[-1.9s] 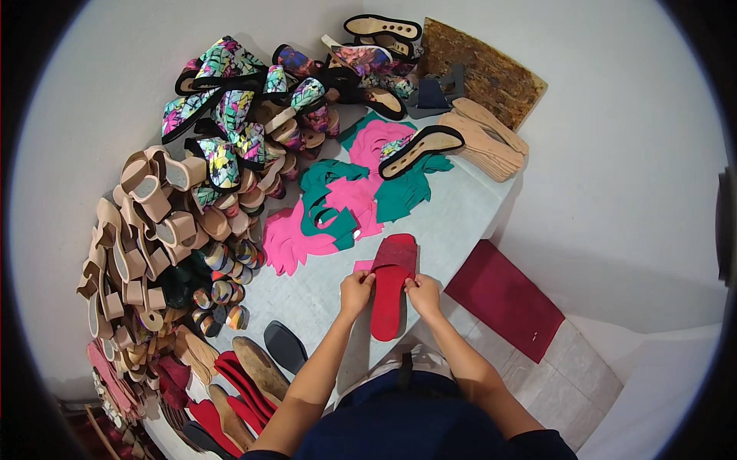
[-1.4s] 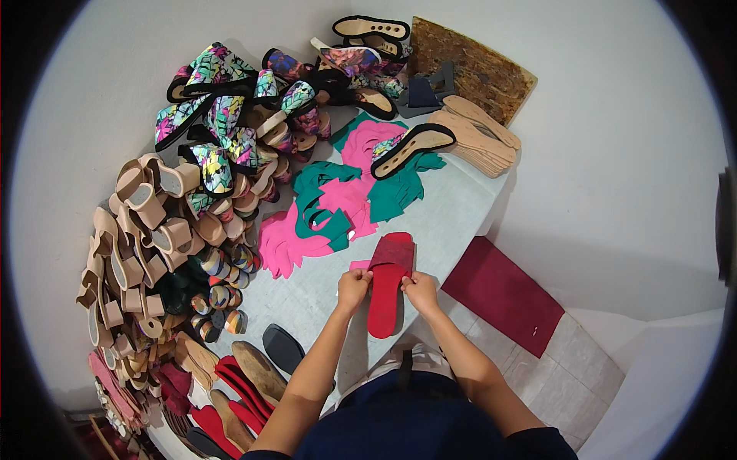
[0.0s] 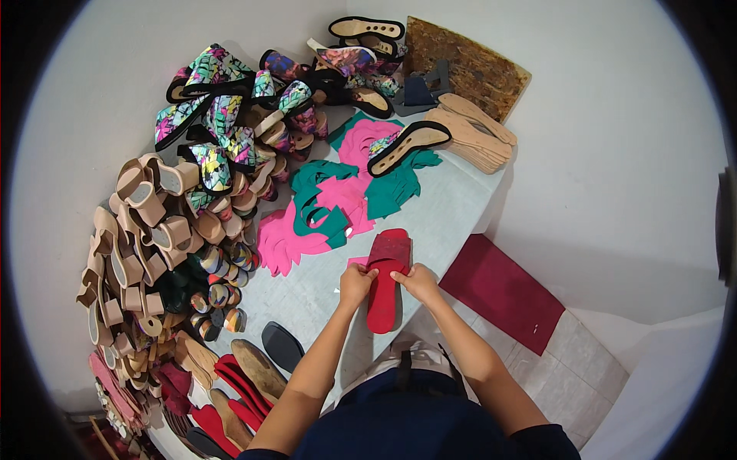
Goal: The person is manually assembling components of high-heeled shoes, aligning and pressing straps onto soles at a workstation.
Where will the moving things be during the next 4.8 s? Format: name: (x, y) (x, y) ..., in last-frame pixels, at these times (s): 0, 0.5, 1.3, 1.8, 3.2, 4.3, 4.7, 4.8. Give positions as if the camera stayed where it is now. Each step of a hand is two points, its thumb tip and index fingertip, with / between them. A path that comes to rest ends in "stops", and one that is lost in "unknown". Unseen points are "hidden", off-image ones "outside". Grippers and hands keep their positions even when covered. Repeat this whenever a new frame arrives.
red slide sandal with block heel: (386, 281) (390, 279) (387, 276) (389, 275) (389, 274) (271, 334) (250, 440) outside
left hand: (377, 269)/(366, 271) (373, 310)/(355, 300) (393, 319)/(371, 306) (392, 317)/(370, 305) (387, 316)/(372, 305) (300, 372)/(297, 358) outside/(275, 451) outside
right hand: (394, 273)/(410, 279) (406, 275)/(410, 279) (385, 288)/(388, 290) (384, 305)/(389, 299) (397, 262)/(401, 255) (266, 311)/(266, 307) (236, 422)/(233, 419) (241, 448)/(238, 445)

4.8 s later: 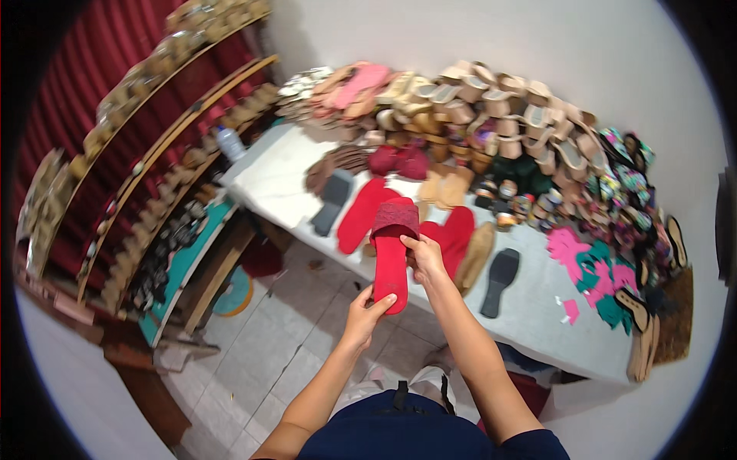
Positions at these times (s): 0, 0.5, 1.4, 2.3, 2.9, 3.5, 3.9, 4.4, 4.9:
red slide sandal with block heel: (393, 253) (238, 274) (143, 200) (126, 194) (129, 190) stops
left hand: (394, 297)/(391, 284) (241, 308)/(249, 301) (149, 215)/(148, 218) (126, 196)/(127, 212) (126, 191)/(127, 206) (127, 193)/(128, 211) (125, 191)/(126, 210) (124, 190)/(126, 206) (123, 189)/(126, 203)
right hand: (402, 237)/(400, 234) (247, 255)/(247, 251) (147, 189)/(148, 189) (128, 184)/(133, 187) (133, 182)/(137, 187) (128, 185)/(129, 188) stops

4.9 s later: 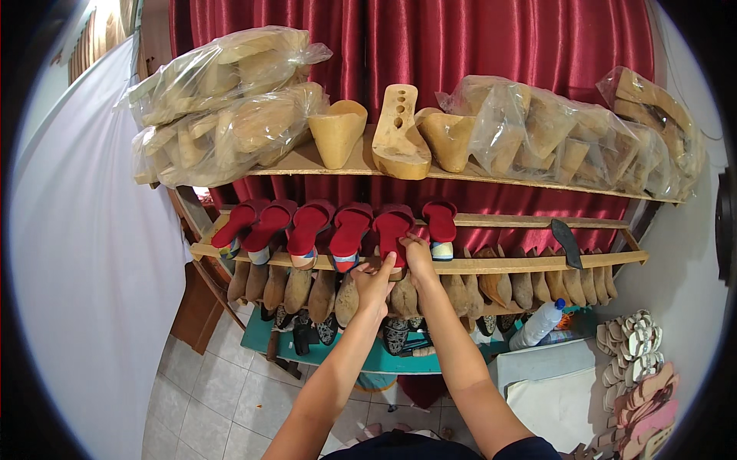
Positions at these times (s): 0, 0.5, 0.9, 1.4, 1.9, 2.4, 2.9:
left hand: (393, 253)/(375, 262) (393, 251)/(368, 260) (393, 251)/(370, 261) (382, 274)/(374, 278) (387, 286)/(375, 274) (392, 280)/(385, 256) (405, 297)/(400, 281)
right hand: (399, 237)/(403, 231) (398, 235)/(402, 229) (398, 234)/(402, 228) (402, 244)/(408, 234) (411, 257)/(415, 242) (412, 260)/(412, 246) (428, 279)/(422, 270)

